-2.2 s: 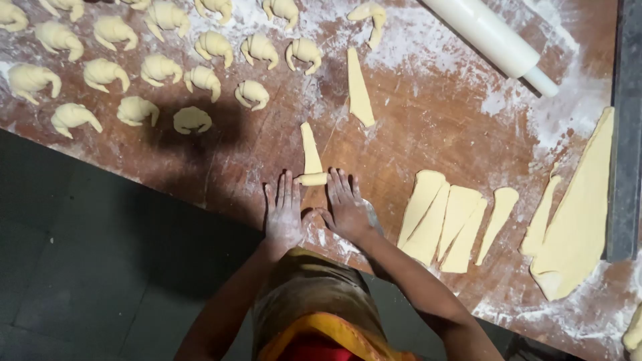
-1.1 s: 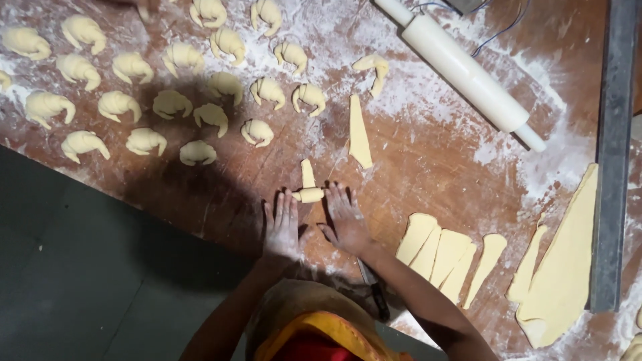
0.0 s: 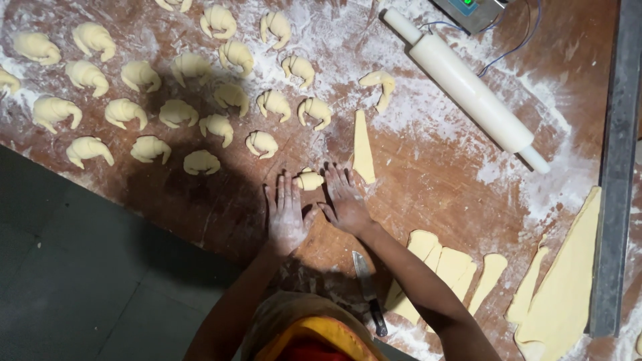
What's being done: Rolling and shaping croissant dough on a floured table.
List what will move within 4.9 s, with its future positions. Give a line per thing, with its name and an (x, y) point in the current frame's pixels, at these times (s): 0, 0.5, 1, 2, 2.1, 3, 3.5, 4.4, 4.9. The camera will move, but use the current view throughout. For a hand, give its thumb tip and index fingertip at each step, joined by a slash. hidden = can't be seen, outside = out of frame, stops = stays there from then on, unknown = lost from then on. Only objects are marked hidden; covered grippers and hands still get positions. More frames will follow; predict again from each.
croissant dough piece: (310, 180) (314, 174) (319, 179) (238, 207) (226, 210) (232, 219) stops
croissant dough piece: (420, 246) (420, 246) (420, 246) (420, 246) (420, 246) (420, 246) (372, 258) (372, 302) (316, 246)
black-handled knife: (368, 291) (368, 291) (368, 291) (368, 291) (368, 291) (368, 291) (368, 291) (368, 291) (354, 317)
left hand: (320, 208)/(292, 179) (310, 189)/(292, 165) (304, 176)/(295, 171) (258, 189)/(257, 173) (245, 199)/(241, 172) (296, 252)/(302, 235) (388, 248)/(389, 237) (317, 301)/(326, 301) (287, 180)/(289, 176)
right hand: (317, 205)/(328, 170) (320, 192)/(331, 161) (326, 179)/(333, 166) (258, 202)/(266, 190) (254, 205)/(260, 195) (329, 298)/(342, 289) (395, 326)/(414, 319) (428, 314)/(434, 305) (342, 302)/(349, 296)

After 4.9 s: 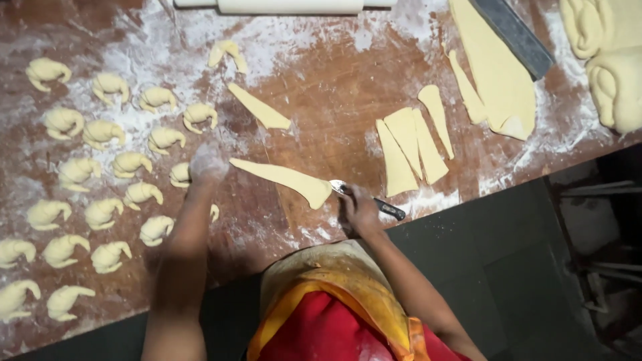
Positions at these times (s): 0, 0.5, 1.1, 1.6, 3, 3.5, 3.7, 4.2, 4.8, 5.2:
croissant dough piece: (293, 180) (293, 171) (293, 176) (298, 179) (286, 175) (277, 168) (286, 172) (291, 174) (289, 172) (284, 169)
black-handled knife: (365, 199) (361, 192) (346, 143) (351, 115) stops
left hand: (227, 157)/(226, 155) (329, 197)/(322, 190) (326, 195)/(312, 191) (325, 205)/(320, 201) (314, 181)/(276, 187) (310, 182)/(276, 181) (326, 193)/(296, 187) (339, 193)/(305, 191) (330, 190)/(291, 186) (321, 187)/(283, 183)
right hand: (346, 197)/(348, 189) (380, 207)/(373, 187) (367, 158)/(359, 137) (335, 178)/(330, 177) (315, 185)/(292, 160) (311, 182)/(285, 160) (326, 189)/(302, 171) (335, 197)/(311, 174) (321, 190)/(299, 164) (315, 185)/(292, 158)

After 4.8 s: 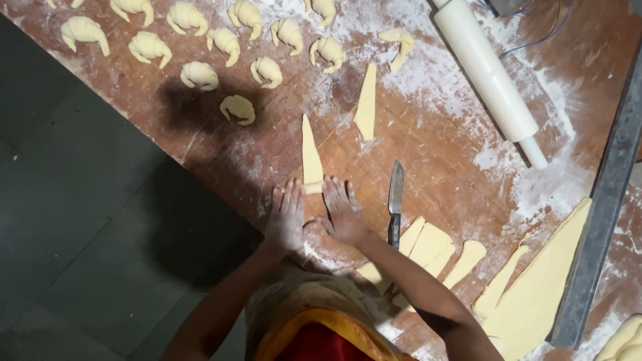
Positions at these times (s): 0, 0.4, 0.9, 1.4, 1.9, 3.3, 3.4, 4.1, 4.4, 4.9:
croissant dough piece: (313, 179) (313, 174) (308, 157) (305, 135) (305, 117) (299, 122) (297, 121) (297, 103) (297, 109) (311, 133)
left hand: (321, 227)/(302, 190) (318, 217)/(300, 181) (316, 198)/(292, 161) (313, 178)/(290, 144) (313, 163)/(288, 126) (303, 163)/(287, 131) (304, 156)/(284, 125) (296, 123)/(276, 97) (289, 120)/(278, 110) (313, 138)/(308, 111)
right hand: (315, 219)/(326, 184) (316, 210)/(328, 175) (313, 191)/(325, 156) (310, 171)/(324, 135) (309, 157)/(323, 120) (307, 163)/(315, 132) (304, 158)/(314, 127) (309, 129)/(320, 97) (309, 121)/(315, 112) (314, 173)/(329, 163)

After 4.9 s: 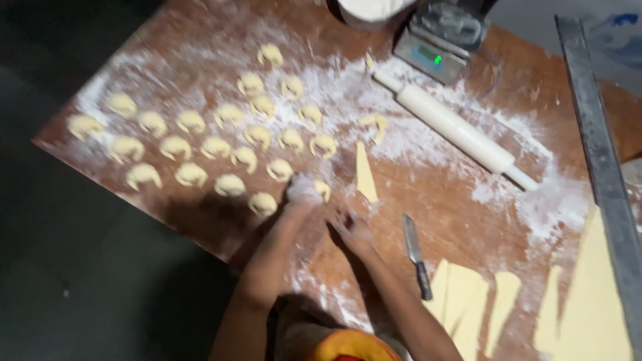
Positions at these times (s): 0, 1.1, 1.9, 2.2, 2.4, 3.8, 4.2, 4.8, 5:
croissant dough piece: (263, 204) (171, 215) (143, 248) stops
croissant dough piece: (320, 190) (210, 228) stops
croissant dough piece: (437, 291) (437, 291) (437, 291) (437, 291) (367, 314) (324, 306) (344, 343) (330, 326) (312, 300)
left hand: (322, 195)/(313, 176) (158, 227)/(162, 201) (232, 290)/(236, 275) (352, 303)/(361, 282) (392, 294)/(388, 258) (314, 356)/(332, 352) (297, 358)/outside (255, 255)/(262, 257) (261, 235)/(263, 236)
right hand: (331, 220)/(341, 211) (179, 231)/(189, 218) (386, 301)/(396, 305) (362, 360)/outside outside (307, 337)/(321, 325) (375, 339)/(381, 328) outside/(403, 358) (363, 340)/(363, 341)

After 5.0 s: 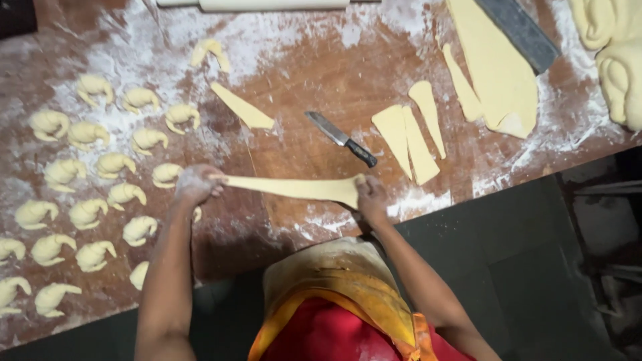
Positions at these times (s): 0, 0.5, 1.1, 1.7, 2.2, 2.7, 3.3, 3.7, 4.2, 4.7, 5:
croissant dough piece: (306, 189) (298, 189) (304, 183) (307, 186) (304, 184) (314, 183) (315, 184) (312, 182) (304, 180) (294, 177) (284, 173)
black-handled knife: (342, 138) (332, 134) (362, 160) (366, 153) stops
left hand: (221, 177)/(224, 177) (338, 211)/(334, 214) (340, 199)/(333, 200) (346, 207)/(339, 201) (352, 188)/(320, 195) (334, 206)/(325, 198) (356, 197)/(323, 195) (350, 195)/(317, 197) (343, 188)/(306, 195) (330, 189)/(294, 194) (310, 175)/(272, 188)
right hand: (361, 179)/(362, 179) (339, 149)/(341, 130) (374, 171)/(364, 151) (349, 183)/(340, 182) (348, 190)/(327, 169) (349, 184)/(338, 182) (350, 194)/(329, 171) (344, 189)/(322, 165) (337, 186)/(313, 162) (327, 182)/(301, 159) (306, 176)/(282, 151)

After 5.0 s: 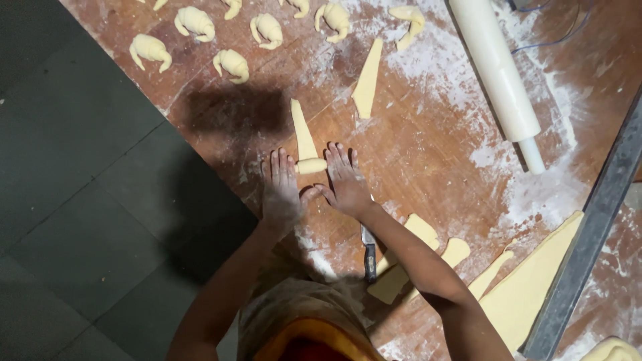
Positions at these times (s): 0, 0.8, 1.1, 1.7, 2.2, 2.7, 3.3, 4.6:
croissant dough piece: (311, 163) (309, 153) (305, 143) (314, 153) (322, 203) (337, 233) (335, 151) (324, 199)
left hand: (320, 189)/(289, 158) (319, 188)/(292, 152) (316, 172)/(283, 139) (314, 165)/(304, 130) (332, 203)/(333, 193) (345, 240)/(352, 236) (332, 162)/(329, 131) (327, 238)/(310, 200)
right hand: (317, 186)/(329, 151) (312, 184)/(325, 147) (313, 169)/(326, 129) (326, 168)/(331, 138) (322, 215)/(326, 190) (339, 243)/(336, 234) (344, 166)/(338, 135) (323, 231)/(338, 200)

